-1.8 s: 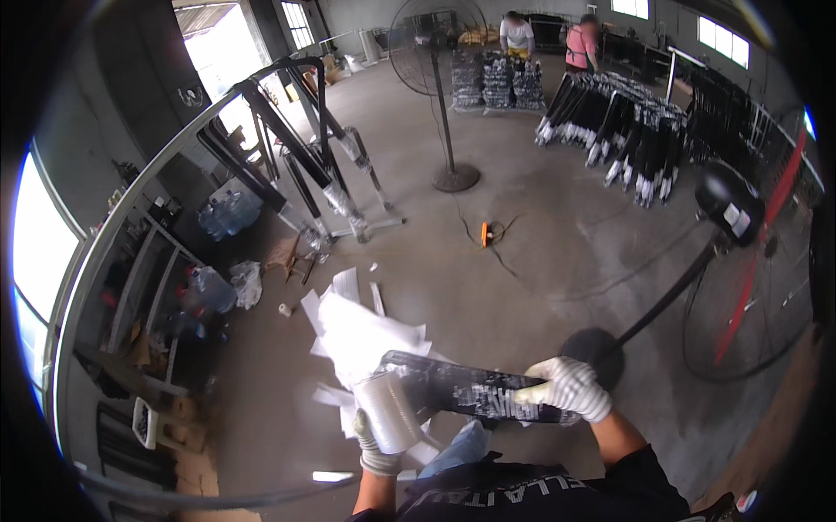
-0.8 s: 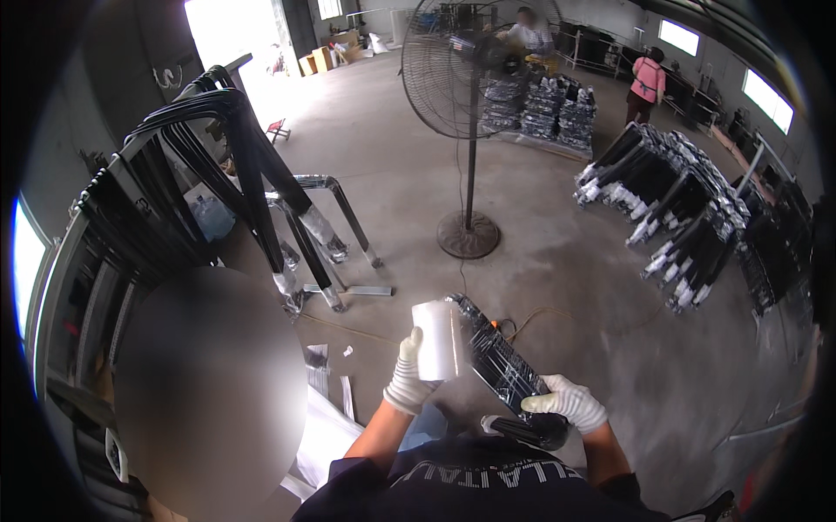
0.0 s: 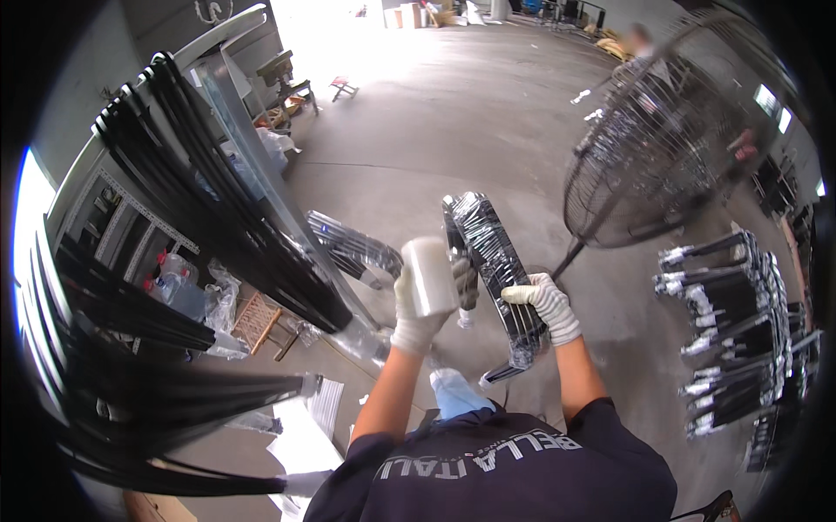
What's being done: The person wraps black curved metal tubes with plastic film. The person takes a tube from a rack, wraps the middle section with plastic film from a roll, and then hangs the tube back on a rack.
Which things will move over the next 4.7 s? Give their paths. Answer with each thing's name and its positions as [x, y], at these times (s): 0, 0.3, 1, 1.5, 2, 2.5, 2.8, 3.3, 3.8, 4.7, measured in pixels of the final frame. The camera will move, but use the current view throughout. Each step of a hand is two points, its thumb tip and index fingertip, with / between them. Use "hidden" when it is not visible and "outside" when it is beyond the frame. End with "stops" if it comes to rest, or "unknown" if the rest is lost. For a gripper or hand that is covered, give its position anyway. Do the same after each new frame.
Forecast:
roll of clear plastic film: [430, 277] [418, 242] [385, 285] [375, 286] [378, 307] [403, 343] [392, 381] [322, 457] [168, 478] hidden
film-wrapped bundle of black curved tubes: [496, 261] [431, 195] [365, 225] [374, 236] [371, 238] [371, 238] [371, 238] [371, 238] [371, 238] hidden
bundle of black U-shaped metal tubes: hidden hidden [137, 483] [137, 483] [137, 483] [137, 483] [137, 483] [137, 483] [95, 449] hidden
left hand: [401, 266]/[457, 254] [393, 230]/[428, 227] [365, 275]/[397, 275] [350, 279]/[385, 273] [341, 297]/[388, 286] [402, 362]/[375, 345] [389, 405]/[365, 388] [302, 506]/[272, 493] [165, 472]/[147, 465] unknown
right hand: [506, 294]/[502, 293] [441, 218]/[442, 221] [386, 242]/[388, 239] [391, 242]/[396, 236] [407, 282]/[403, 277] [401, 344]/[386, 327] [380, 371]/[367, 373] [308, 454]/[299, 440] [167, 488]/[130, 433] unknown

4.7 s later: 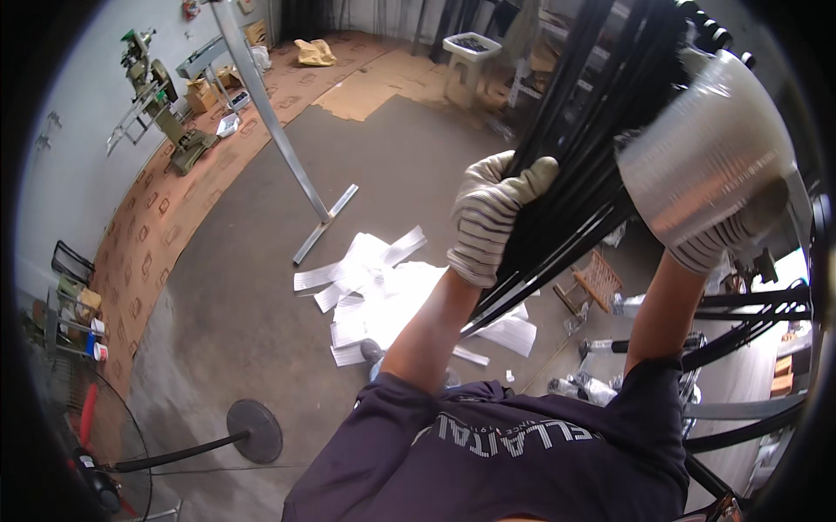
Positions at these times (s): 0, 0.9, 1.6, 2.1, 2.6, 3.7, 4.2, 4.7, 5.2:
roll of clear plastic film: [705, 154] [223, 14] [168, 35] [165, 29] [216, 20] [350, 25] [393, 41] [418, 61] [481, 106]
bundle of black U-shaped metal tubes: [607, 117] outside outside outside [250, 2] [400, 58] [436, 71] [462, 107] [483, 139]
left hand: [552, 158]/[550, 169] [256, 63]/[216, 50] [211, 65]/[204, 56] [203, 56]/[198, 48] [234, 42]/[228, 34] [382, 26]/[386, 40] [449, 43]/[436, 56] [469, 71]/[462, 89] [486, 107]/[485, 123]
right hand: [761, 231]/[762, 159] [218, 2]/outside [162, 35]/[169, 23] [162, 28]/[171, 17] [215, 16]/[226, 7] [350, 21]/[364, 25] [389, 37]/[404, 44] [412, 56]/[432, 74] [485, 111]/[493, 117]

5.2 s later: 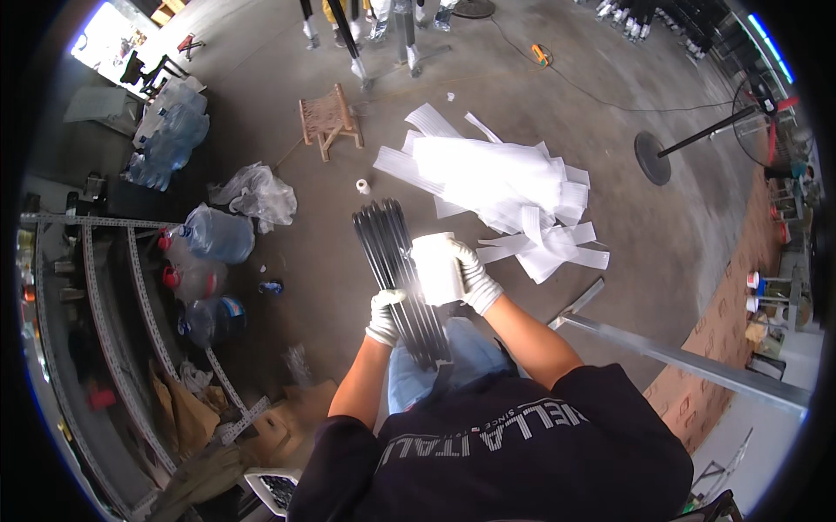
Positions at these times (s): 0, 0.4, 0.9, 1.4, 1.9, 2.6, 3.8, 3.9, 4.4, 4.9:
roll of clear plastic film: [438, 269] [415, 260] [408, 234] [414, 248] [406, 220] [409, 174] [422, 196] [382, 174] [370, 269] [345, 192]
bundle of black U-shaped metal tubes: [401, 284] [406, 282] [399, 284] [408, 300] [408, 300] [408, 300] [412, 279] [417, 279] [397, 252] [391, 238]
left hand: [401, 296]/[413, 276] [391, 290]/[420, 273] [382, 296]/[416, 275] [388, 236]/[387, 226] [341, 182]/[346, 189] [313, 179]/[313, 182] [410, 238]/[414, 229] [413, 243]/[418, 230] [346, 260]/[369, 249] [325, 179]/[344, 178]
right hand: [449, 240]/[425, 243] [418, 228]/[403, 237] [417, 208]/[398, 213] [431, 227]/[401, 219] [430, 203]/[403, 195] [426, 148]/[392, 156] [406, 201]/[400, 196] [376, 188]/[365, 182] [359, 220]/[372, 224] [382, 150]/[377, 159]

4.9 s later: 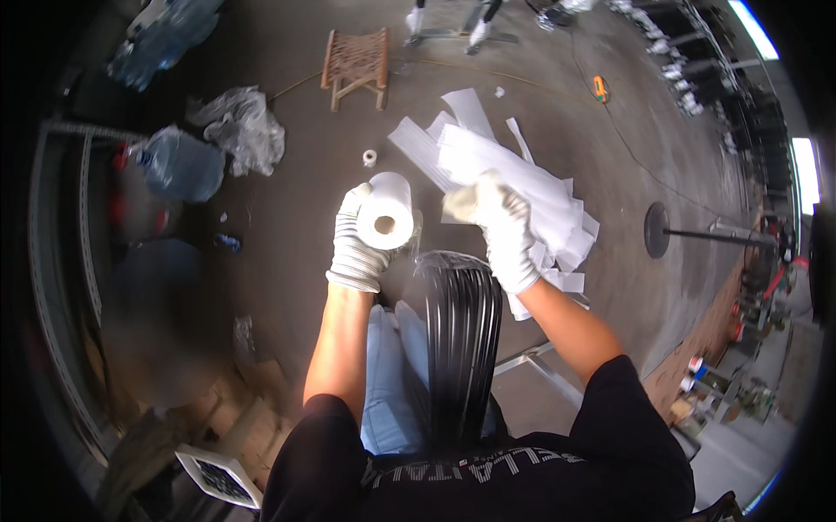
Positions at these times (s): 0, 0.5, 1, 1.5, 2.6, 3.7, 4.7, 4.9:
roll of clear plastic film: [385, 211] [465, 205] [487, 206] [548, 223] [411, 378] [285, 329] [345, 368] [355, 375]
bundle of black U-shaped metal tubes: [462, 342] [462, 342] [476, 322] [464, 331] [378, 366] stops
left hand: [362, 183]/[387, 186] [400, 207]/[414, 202] [425, 289]/[491, 276] [420, 301]/[489, 278] [476, 230]/[477, 244] [286, 330]/[300, 314] [436, 230]/[444, 228] [348, 353]/[339, 334]
right hand: [484, 190]/[465, 196] [466, 180]/[451, 182] [493, 193]/[479, 182] [560, 214]/[537, 221] [456, 367]/[433, 363] [399, 313]/[397, 301] [448, 334]/[431, 332] [397, 340]/[383, 338]

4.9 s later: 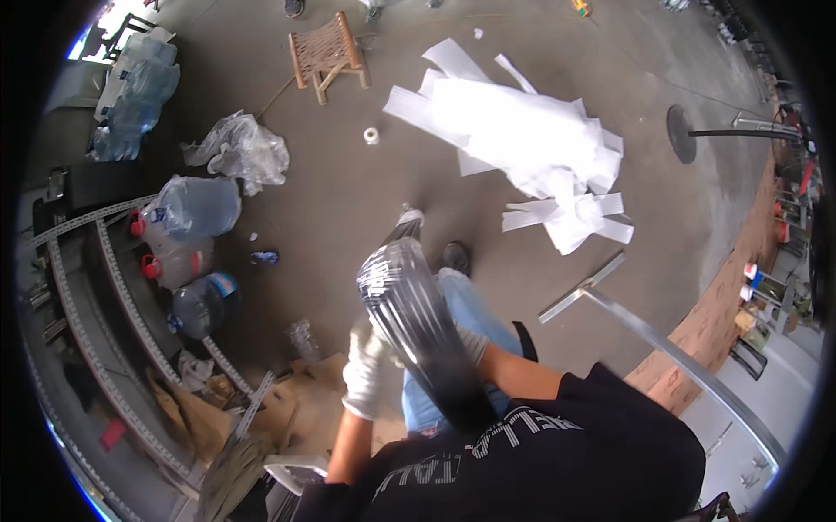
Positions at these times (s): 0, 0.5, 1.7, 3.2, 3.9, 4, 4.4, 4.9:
roll of clear plastic film: [398, 350] [338, 369] [373, 409] [538, 417] [423, 399] [425, 422] [496, 439] [545, 418]
bundle of black U-shaped metal tubes: [421, 333] [421, 333] [421, 333] [421, 333] [421, 333] [421, 333] [421, 333] [487, 341]
left hand: [385, 331]/[375, 315] [336, 376]/[336, 344] [396, 409]/[369, 384] [525, 435]/[502, 405] [425, 402]/[415, 385] [432, 419]/[418, 402] [519, 443]/[490, 422] [500, 384]/[529, 366]
right hand: [430, 307]/[418, 308] [442, 289]/[440, 286] [457, 319]/[450, 323] [541, 420]/[527, 380] [435, 387]/[423, 393] [450, 383]/[438, 388] [495, 455]/[488, 422] [565, 403]/[541, 399]

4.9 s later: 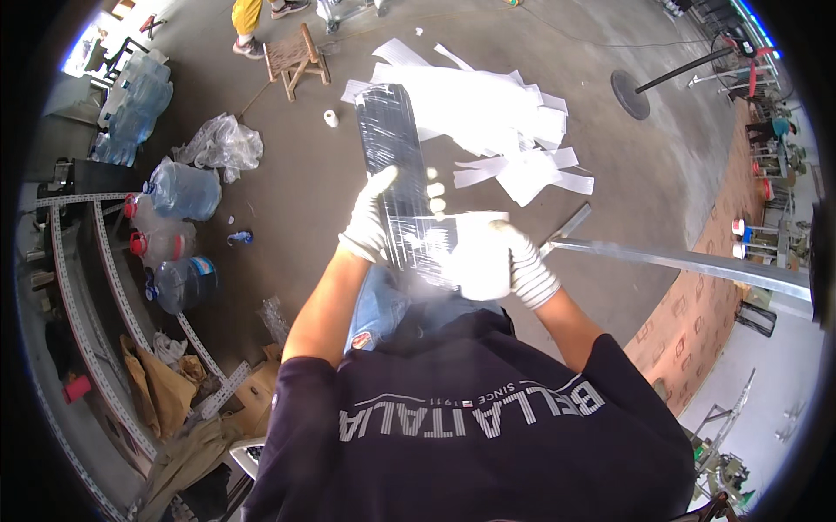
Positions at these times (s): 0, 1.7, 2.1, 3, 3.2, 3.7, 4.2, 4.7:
roll of clear plastic film: [481, 256] [415, 338] [435, 303] [356, 280] [376, 262] [330, 274] [332, 351] [316, 363]
bundle of black U-shaped metal tubes: [402, 183] [334, 212] [270, 300] stops
left hand: [395, 168]/[435, 174] [431, 331]/[415, 321] [471, 314]/[430, 283] [397, 265]/[379, 255] [400, 265]/[369, 262] [344, 329]/[335, 321] [342, 342]/[326, 344] [337, 350]/[336, 352]
right hand: [496, 223]/[468, 229] [404, 257]/[392, 251] [401, 223]/[358, 271] [381, 237]/[365, 251] [375, 268]/[362, 256] [327, 285]/[310, 284] [321, 317]/[300, 306] [327, 379]/[303, 361]

